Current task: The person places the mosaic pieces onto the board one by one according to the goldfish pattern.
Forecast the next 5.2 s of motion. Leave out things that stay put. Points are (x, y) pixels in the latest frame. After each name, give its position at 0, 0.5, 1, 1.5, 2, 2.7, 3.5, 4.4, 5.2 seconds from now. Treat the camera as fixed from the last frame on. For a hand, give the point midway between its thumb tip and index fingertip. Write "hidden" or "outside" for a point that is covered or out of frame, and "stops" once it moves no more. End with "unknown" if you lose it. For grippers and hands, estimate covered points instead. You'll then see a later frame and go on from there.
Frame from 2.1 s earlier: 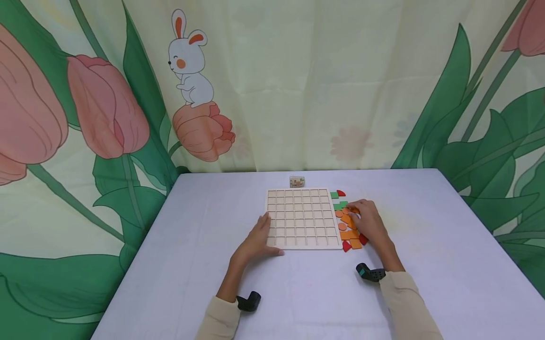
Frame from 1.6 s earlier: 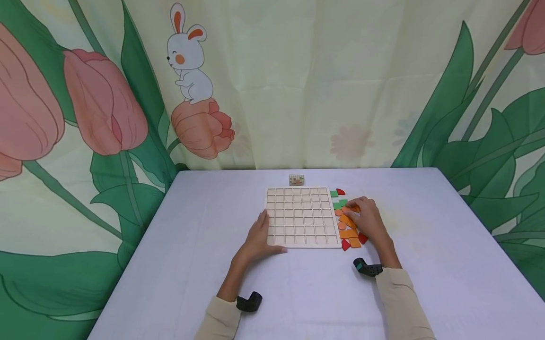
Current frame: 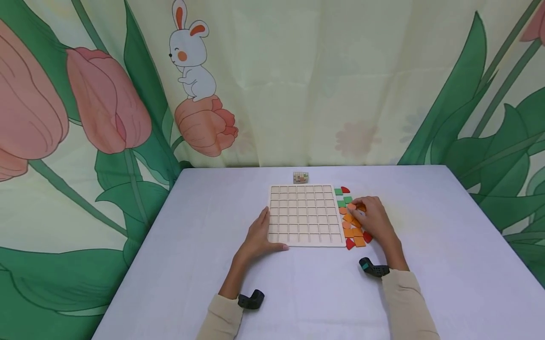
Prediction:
salmon-orange round mosaic piece: (351, 207) (345, 207) (324, 212) (301, 212) (286, 211) (275, 205) stops
right hand: (354, 207) (348, 208) (326, 212) (303, 212) (289, 211) (277, 205) (277, 204) (277, 203) (285, 198)

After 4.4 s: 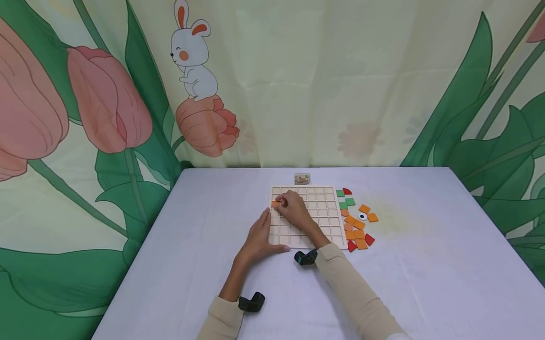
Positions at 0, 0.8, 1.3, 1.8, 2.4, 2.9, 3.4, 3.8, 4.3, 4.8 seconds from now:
right hand: (278, 205) (286, 199) (304, 192) (333, 194) (357, 210) (349, 212) stops

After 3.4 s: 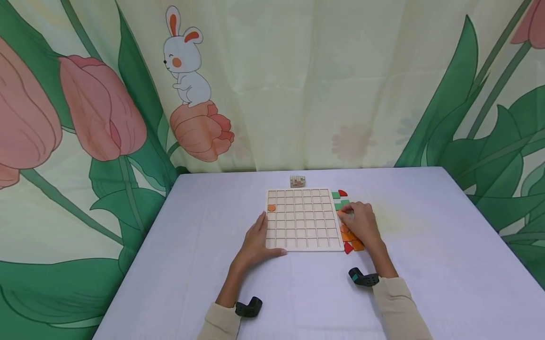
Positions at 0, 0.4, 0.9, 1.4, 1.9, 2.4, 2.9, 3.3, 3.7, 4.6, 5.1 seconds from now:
salmon-orange round mosaic piece: (341, 214) (340, 213) (340, 214) (340, 213) (337, 210) (316, 216) (295, 223) (281, 224) (275, 224) (271, 222) (270, 223)
right hand: (344, 213) (345, 213) (344, 213) (345, 213) (341, 209) (318, 216) (296, 224) (282, 225) (275, 225) stops

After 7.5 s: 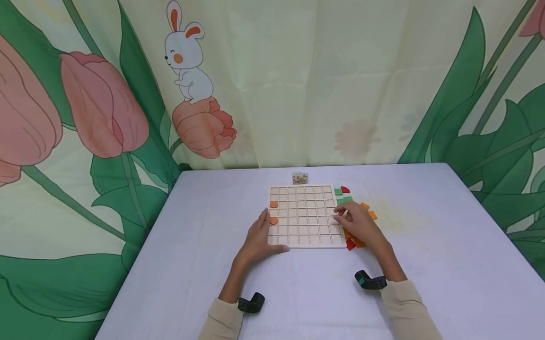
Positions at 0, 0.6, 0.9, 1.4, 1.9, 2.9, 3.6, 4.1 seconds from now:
salmon-orange round mosaic piece: (346, 225) (346, 225) (346, 225) (347, 223) (347, 223) (341, 219) (309, 227) (289, 229)
right hand: (338, 216) (348, 224) (348, 225) (349, 223) (349, 222) (342, 220) (309, 229) (289, 230)

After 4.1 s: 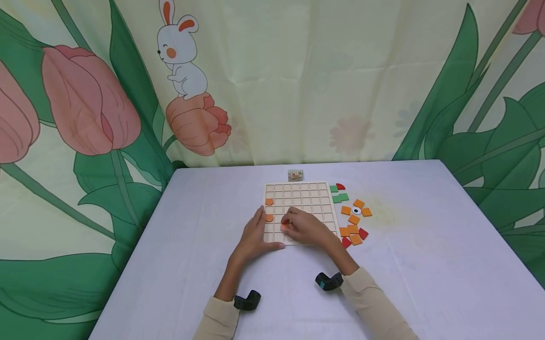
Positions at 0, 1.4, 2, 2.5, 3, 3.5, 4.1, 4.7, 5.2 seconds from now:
right hand: (285, 229) (280, 228) (281, 228) (281, 228) (302, 213) (338, 191) (342, 187) (346, 186) (349, 187)

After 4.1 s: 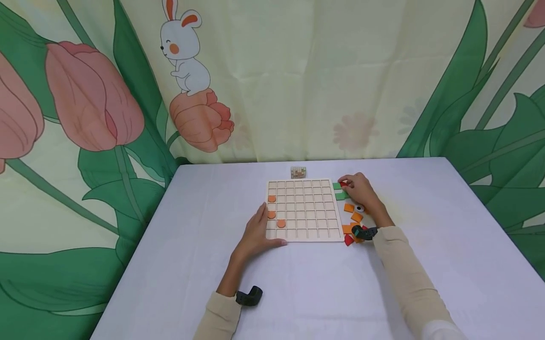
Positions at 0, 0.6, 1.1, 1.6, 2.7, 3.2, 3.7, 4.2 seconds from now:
red quarter-circle mosaic piece: (344, 183) (348, 184) (349, 184) (348, 184) (300, 190) (292, 195) stops
right hand: (345, 185) (349, 184) (352, 185) (353, 184) (303, 191) (294, 197) stops

